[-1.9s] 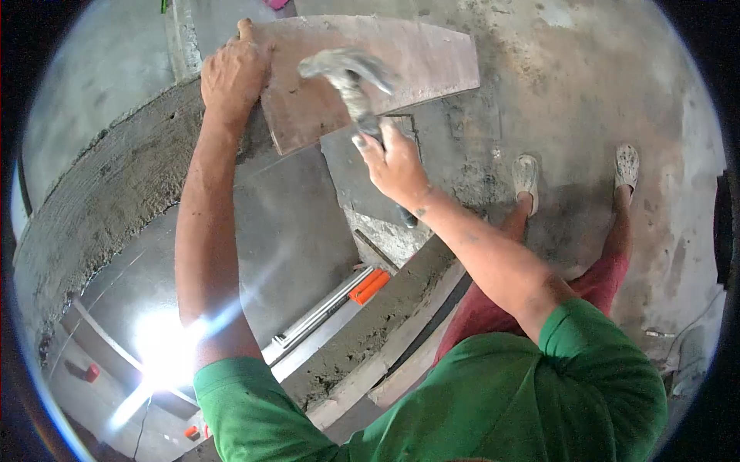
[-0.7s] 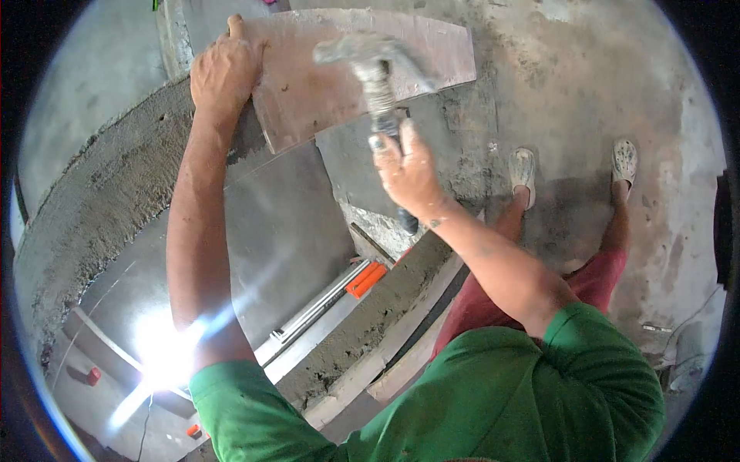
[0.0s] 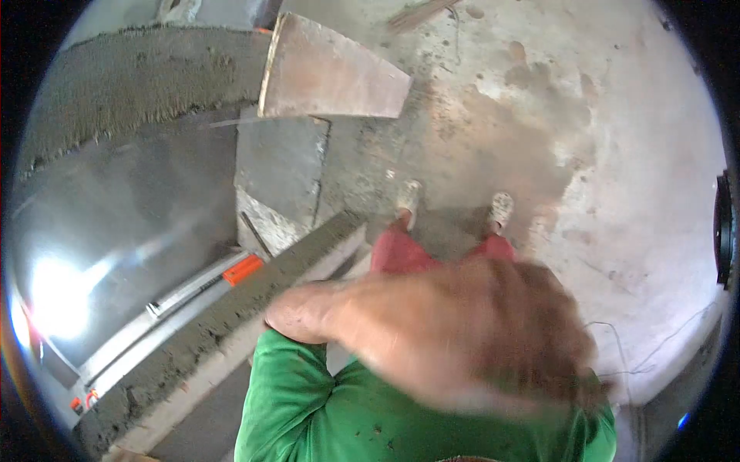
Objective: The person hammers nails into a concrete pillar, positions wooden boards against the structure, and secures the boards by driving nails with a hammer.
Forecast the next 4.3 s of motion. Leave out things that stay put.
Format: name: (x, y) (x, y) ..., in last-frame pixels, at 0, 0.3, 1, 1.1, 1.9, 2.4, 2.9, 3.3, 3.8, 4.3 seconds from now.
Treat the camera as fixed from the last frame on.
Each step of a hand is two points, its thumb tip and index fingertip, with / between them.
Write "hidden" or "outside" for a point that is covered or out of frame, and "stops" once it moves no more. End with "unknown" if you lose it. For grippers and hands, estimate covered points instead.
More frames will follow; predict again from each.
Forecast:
claw hammer with black grip: (536, 281) (567, 314) (636, 201) (645, 190) (569, 32) (552, 48) (504, 111) (466, 160) (409, 148) (389, 124)
wide reddish plywood board: (330, 76) (330, 76) (330, 76) (330, 76) (330, 76) (330, 76) (303, 77) (322, 73) (326, 70) (335, 74)
right hand: (543, 308)/(548, 314) (563, 315)/(564, 325) (629, 216)/(634, 217) (640, 208)/(646, 210) (568, 43)/(572, 40) (557, 64)/(562, 59) (494, 122)/(503, 123) (459, 156)/(462, 161) (405, 141)/(402, 144) (391, 119)/(389, 125)

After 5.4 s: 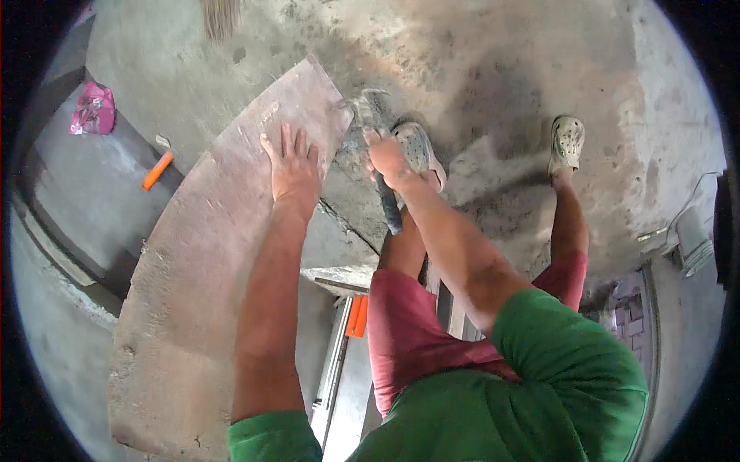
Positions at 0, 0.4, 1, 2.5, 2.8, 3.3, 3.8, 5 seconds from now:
claw hammer with black grip: (378, 154) (384, 151) (488, 150) (372, 166) (432, 171) (696, 270) hidden hidden
wide reddish plywood board: (220, 248) (218, 255) (216, 266) (199, 278) (186, 326) (187, 355) (201, 385) (251, 214)
right hand: (364, 141)/(365, 143) (368, 143)/(373, 145) (490, 139)/(477, 142) (368, 134)/(365, 136) (428, 150)/(421, 151) (696, 253)/(688, 264) unknown

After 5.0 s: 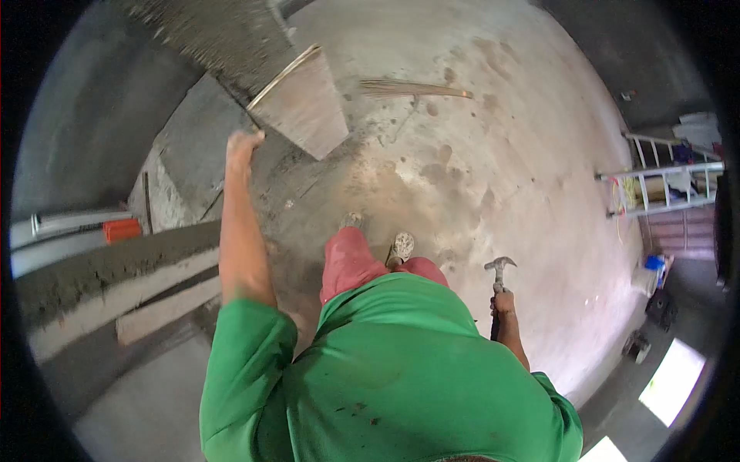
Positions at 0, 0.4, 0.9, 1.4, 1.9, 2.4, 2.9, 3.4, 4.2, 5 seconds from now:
claw hammer with black grip: (498, 292) (473, 268) (468, 235) (465, 236) (465, 233) (462, 238) (477, 210) (422, 112) (365, 71) (365, 89)
left hand: (267, 134)/(257, 137) (355, 191)/(349, 190) (393, 159)/(385, 160) (384, 143)/(380, 147) (381, 143)/(377, 147) (392, 141)/(392, 144) (354, 152)/(353, 142) (258, 126)/(234, 126) (261, 111)/(249, 112) (258, 111)/(248, 111)
right hand: (495, 284)/(493, 293) (466, 264)/(468, 272) (462, 234)/(466, 240) (457, 237)/(460, 243) (458, 233)/(461, 238) (456, 238)/(458, 243) (468, 209)/(473, 213) (416, 106)/(420, 121) (353, 60)/(358, 74) (353, 91)/(367, 104)

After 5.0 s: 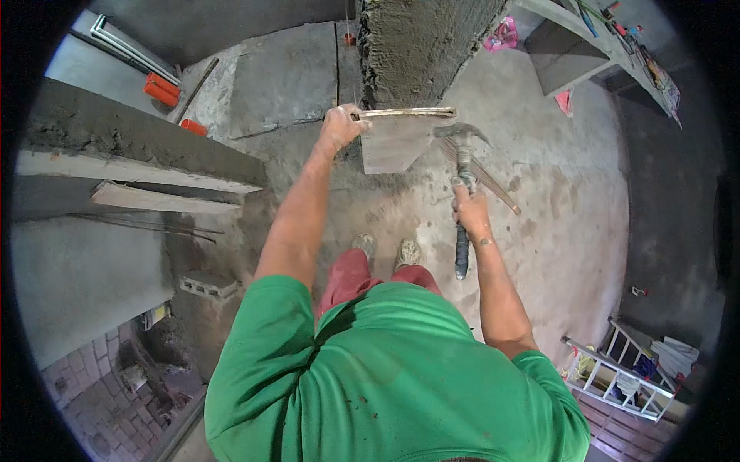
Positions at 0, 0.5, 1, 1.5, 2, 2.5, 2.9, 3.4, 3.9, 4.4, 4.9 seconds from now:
claw hammer with black grip: (465, 187) (428, 180) (428, 181) (409, 183) (407, 185) (418, 236) (396, 208) (385, 204) (380, 180) (377, 172) (390, 214)
small metal nail: hidden hidden (288, 247) (404, 146) (414, 140) (423, 137) (418, 140) stops
left hand: (368, 125)/(358, 114) (347, 132)/(339, 123) (289, 255)/(290, 249) (401, 153)/(400, 146) (421, 128)/(427, 128) (418, 132)/(424, 134) (410, 131)/(422, 137) (411, 129)/(420, 135) stops
right hand: (456, 182)/(456, 198) (420, 171)/(420, 185) (422, 172)/(422, 187) (408, 172)/(402, 188) (405, 182)/(396, 188) (416, 238)/(409, 231) (395, 210)/(383, 203) (381, 193)/(371, 187) (377, 182)/(363, 180) (373, 176)/(363, 173) (386, 206)/(379, 200)

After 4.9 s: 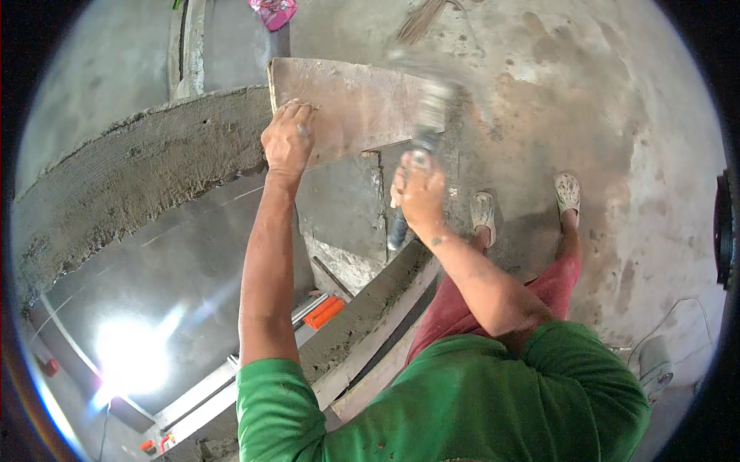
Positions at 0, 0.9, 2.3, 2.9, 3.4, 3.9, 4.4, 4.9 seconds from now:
claw hammer with black grip: (422, 148) (629, 224) (429, 141) (318, 175) (606, 30) hidden hidden hidden
left hand: (307, 118)/(309, 107) (421, 212)/(410, 184) (268, 237)/(249, 223) (335, 258)/(339, 254) (485, 197)/(488, 202) outside/(442, 5) (428, 13)/(433, 24) (572, 55)/(563, 70)
right hand: (403, 155)/(397, 162) (622, 221)/(621, 221) (445, 144)/(445, 118) (330, 178)/(328, 154) (612, 40)/(625, 45) unknown

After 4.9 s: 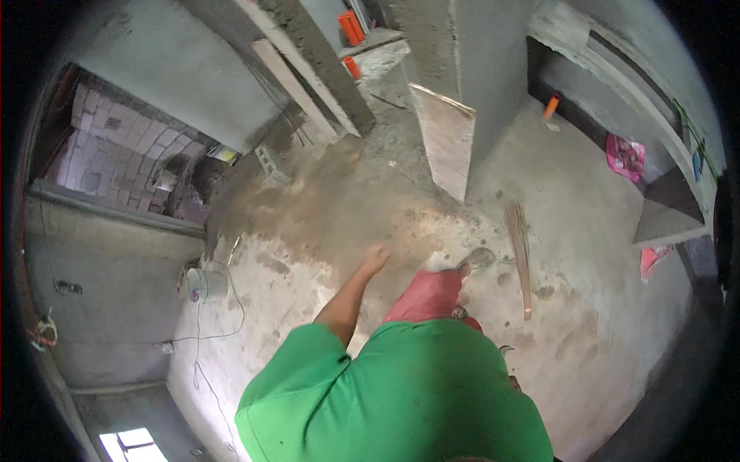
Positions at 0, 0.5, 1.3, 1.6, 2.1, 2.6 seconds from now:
claw hammer with black grip: (505, 353) (461, 341) (349, 222) (356, 181) (318, 154) hidden
narrow pale plywood board: (295, 90) (295, 90) (295, 90) (295, 90) (295, 90) (281, 73)
left hand: (390, 256)/(389, 247) (321, 373)/(323, 370) (261, 270)/(261, 269) (244, 204)/(248, 204) (241, 63)/(241, 60) (254, 69)/(257, 68)
right hand: (496, 372)/(496, 382) (456, 347)/(464, 358) (345, 228)/(358, 232) (353, 189)/(362, 190) (311, 161)/(312, 164) (248, 189)/(245, 193)

